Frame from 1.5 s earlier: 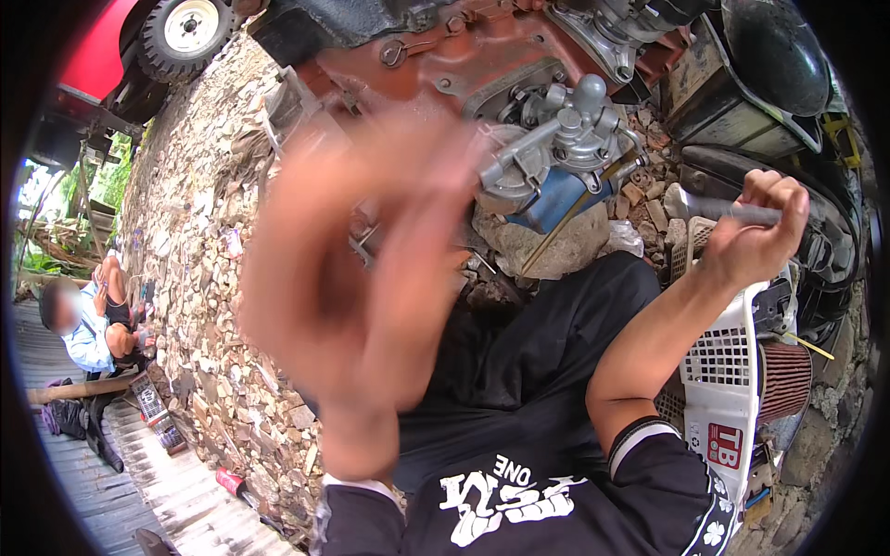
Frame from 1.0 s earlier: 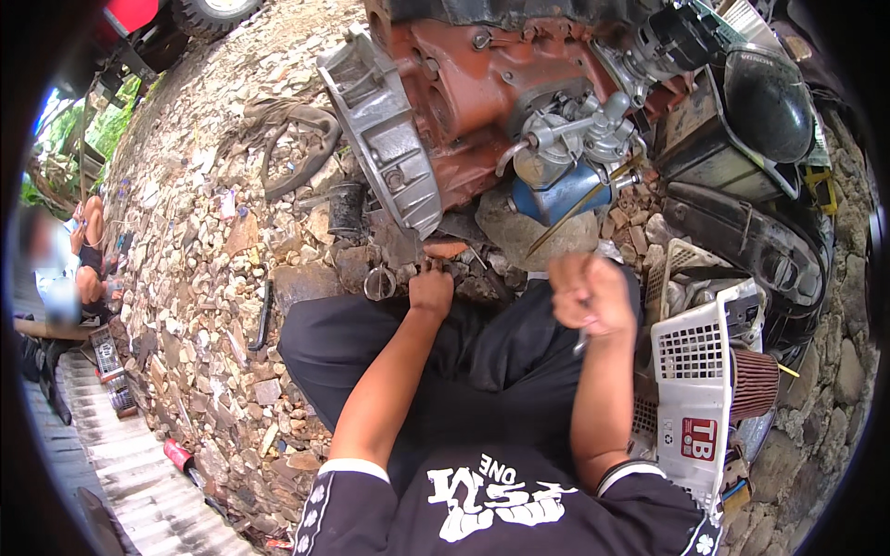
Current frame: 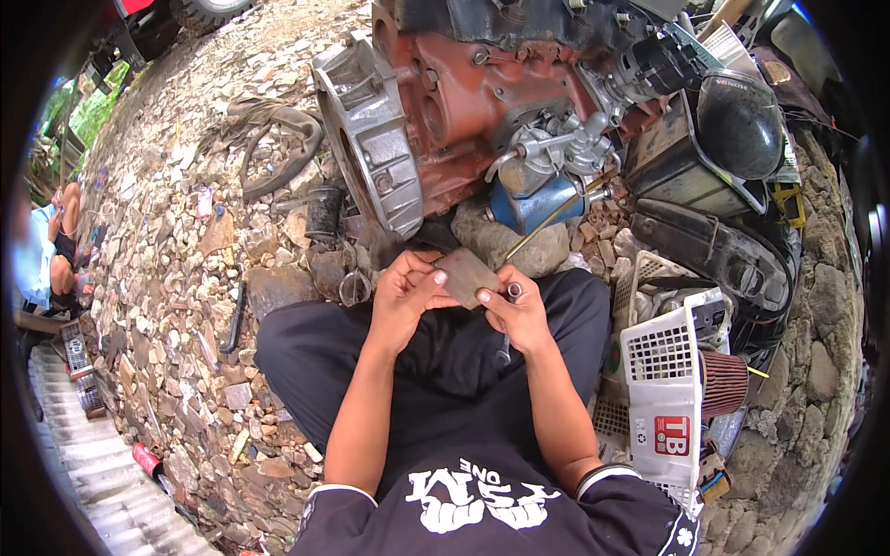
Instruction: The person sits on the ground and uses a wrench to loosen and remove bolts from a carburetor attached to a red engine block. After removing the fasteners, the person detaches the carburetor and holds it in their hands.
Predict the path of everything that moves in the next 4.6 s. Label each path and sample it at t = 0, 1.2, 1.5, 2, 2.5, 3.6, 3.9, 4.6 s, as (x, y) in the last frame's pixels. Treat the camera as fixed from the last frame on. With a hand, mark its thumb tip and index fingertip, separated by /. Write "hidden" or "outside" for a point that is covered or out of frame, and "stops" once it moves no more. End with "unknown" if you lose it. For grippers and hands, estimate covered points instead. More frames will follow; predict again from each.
silver combination wrench: (508, 327) (698, 46) outside outside outside (645, 171) (635, 172) (601, 170)
flat gray-brown square sheet: (466, 277) outside outside outside hidden hidden hidden hidden
left hand: (442, 275)/(436, 270) outside outside outside outside (597, 151)/(600, 114) (613, 132)/(590, 129) (593, 134)/(591, 134)
right hand: (480, 291)/(494, 293) outside outside outside outside (707, 212)/(698, 212) (696, 216)/(678, 218) (650, 177)/(629, 173)

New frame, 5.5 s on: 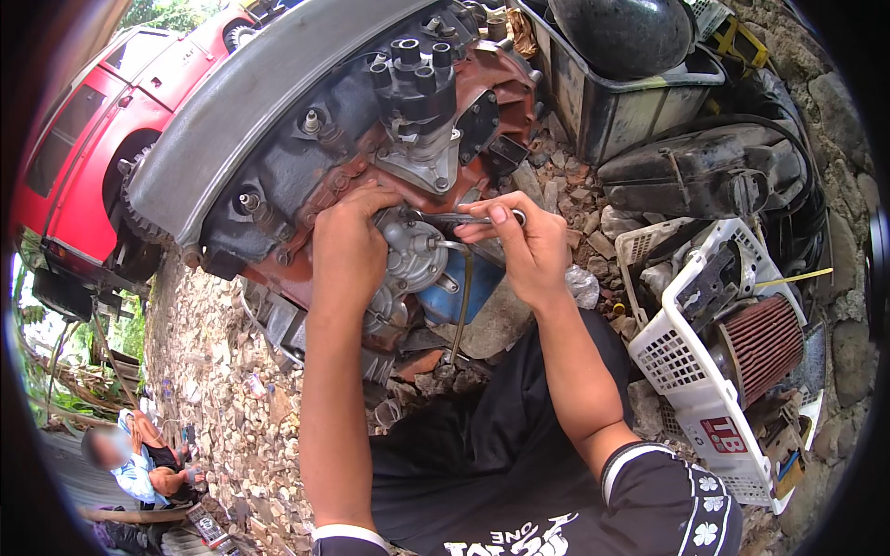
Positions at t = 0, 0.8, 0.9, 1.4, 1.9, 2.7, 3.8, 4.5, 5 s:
right hand: (497, 201)/(477, 208) (503, 189)/(480, 202) (505, 187)/(481, 200) (487, 199)/(471, 209) (474, 248)/(463, 231) (484, 236)/(496, 259) (496, 249)/(488, 238) (477, 230)/(469, 221) (470, 234)/(472, 223)

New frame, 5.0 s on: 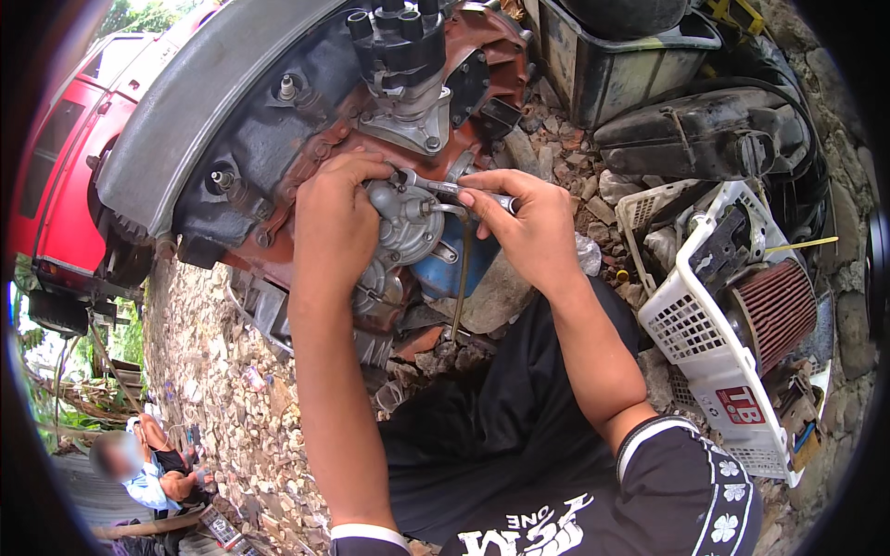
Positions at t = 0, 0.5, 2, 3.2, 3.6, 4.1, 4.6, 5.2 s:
silver combination wrench: (452, 189) (505, 171) (473, 182) (489, 188) (483, 195) (473, 182) (459, 173) (465, 185)
small dark bolt: (399, 178) (395, 179) (390, 170) (389, 174) (393, 178) (393, 175) (399, 184) (450, 170)
left hand: (350, 186)/(380, 166) (358, 187)/(385, 168) (347, 199)/(380, 174) (345, 199)/(382, 171) (348, 197)/(388, 168) (346, 207)/(387, 177) (345, 206)/(394, 178) (321, 228)/(325, 184)
right hand: (466, 199)/(467, 186) (527, 150)/(503, 158) (474, 160)/(454, 201) (475, 165)/(459, 194) (468, 169)/(447, 195) (430, 185)/(412, 176) (422, 191)/(405, 183) (464, 177)/(459, 164)

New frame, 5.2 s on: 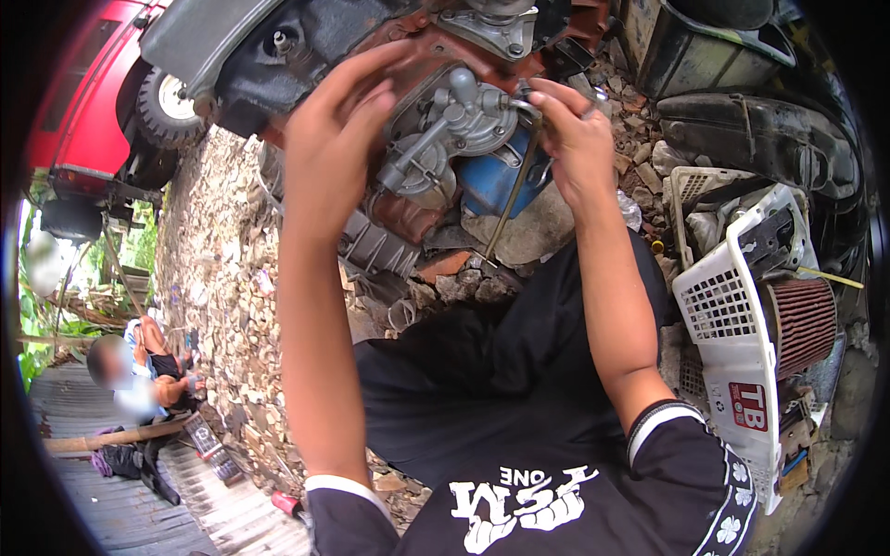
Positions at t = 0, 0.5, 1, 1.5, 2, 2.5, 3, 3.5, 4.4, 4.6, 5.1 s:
silver combination wrench: (535, 104) (530, 317) (477, 300) (491, 278) (486, 266) (499, 251) (508, 281) (494, 267) (495, 282) (487, 274) (484, 271)
small dark bolt: (523, 88) (486, 303) hidden hidden hidden hidden hidden hidden hidden hidden hidden
left hand: (385, 103)/(398, 63) (436, 306)/(442, 295) (468, 328)/(466, 323) (476, 320)/(477, 319) (479, 317)/(477, 307) (478, 317)/(479, 306) (454, 299)/(449, 286) (455, 295)/(450, 289) (436, 295)/(434, 295) (445, 294)/(437, 288) (453, 302)/(437, 288)
right hand: (537, 95)/(533, 84) (501, 309)/(498, 301) (479, 308)/(475, 299) (492, 283)/(495, 272) (486, 277)/(498, 251) (490, 262)/(499, 252) (482, 271)/(476, 260) (463, 284)/(470, 276) (465, 291)/(463, 275) (467, 287)/(477, 273) (459, 277)/(473, 264)

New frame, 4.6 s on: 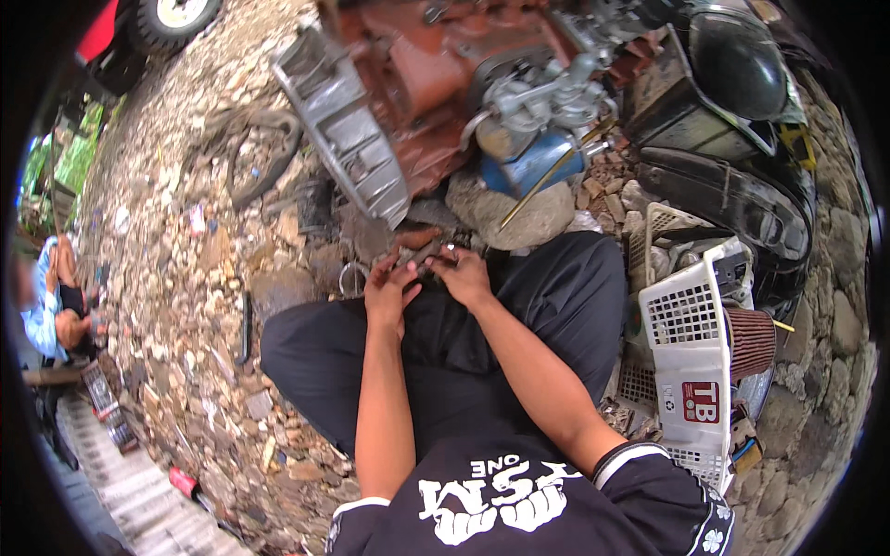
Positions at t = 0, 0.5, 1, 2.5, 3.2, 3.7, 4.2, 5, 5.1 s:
silver combination wrench: (451, 256) (458, 250) (659, 213) (619, 97) (608, 115) (606, 114) (624, 119) (623, 112) (615, 117)
left hand: (410, 265)/(400, 259) (417, 275)/(403, 257) (459, 228)/(463, 209) (528, 134)/(536, 86) (488, 72)/(512, 52) (493, 73)/(507, 62) (496, 74)/(511, 57) (494, 75)/(508, 64) (493, 76)/(506, 65)
right hand: (429, 265)/(439, 254) (434, 250)/(446, 241) (611, 202)/(600, 217) (577, 69)/(585, 66) (567, 143)/(586, 72) (554, 149)/(562, 84) (590, 131)/(570, 91) (601, 115)/(567, 87) (594, 131)/(562, 85)

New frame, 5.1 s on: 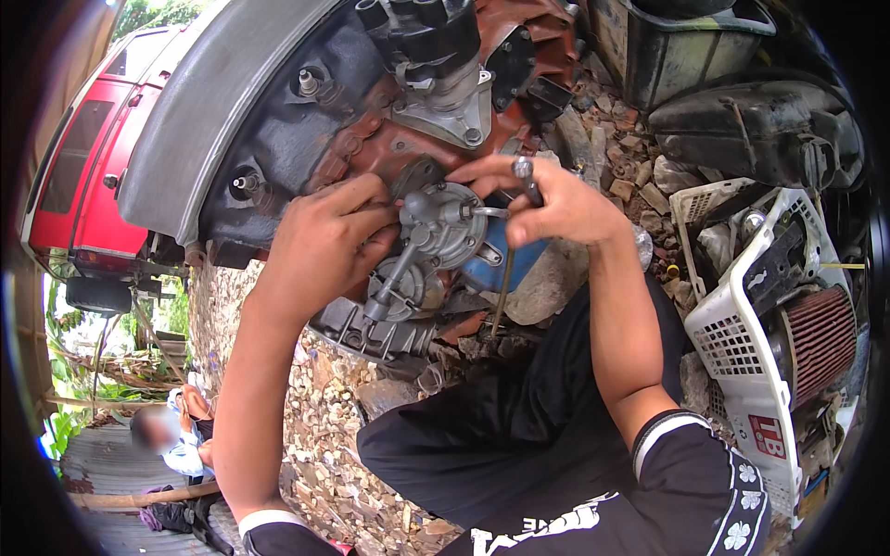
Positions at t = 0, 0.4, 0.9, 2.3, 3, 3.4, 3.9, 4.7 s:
silver combination wrench: (528, 182) (539, 170) (554, 173) stops
left hand: (382, 239)/(385, 220) (383, 240)/(382, 221) (388, 236)/(391, 215) (388, 229)/(378, 212) (382, 226)/(380, 212) (388, 227)/(392, 203) stops
right hand: (494, 238)/(460, 182) (492, 242)/(466, 183) (493, 225)/(473, 195) (492, 222)/(475, 183) (487, 219)/(474, 190) (496, 223)/(479, 193) stops

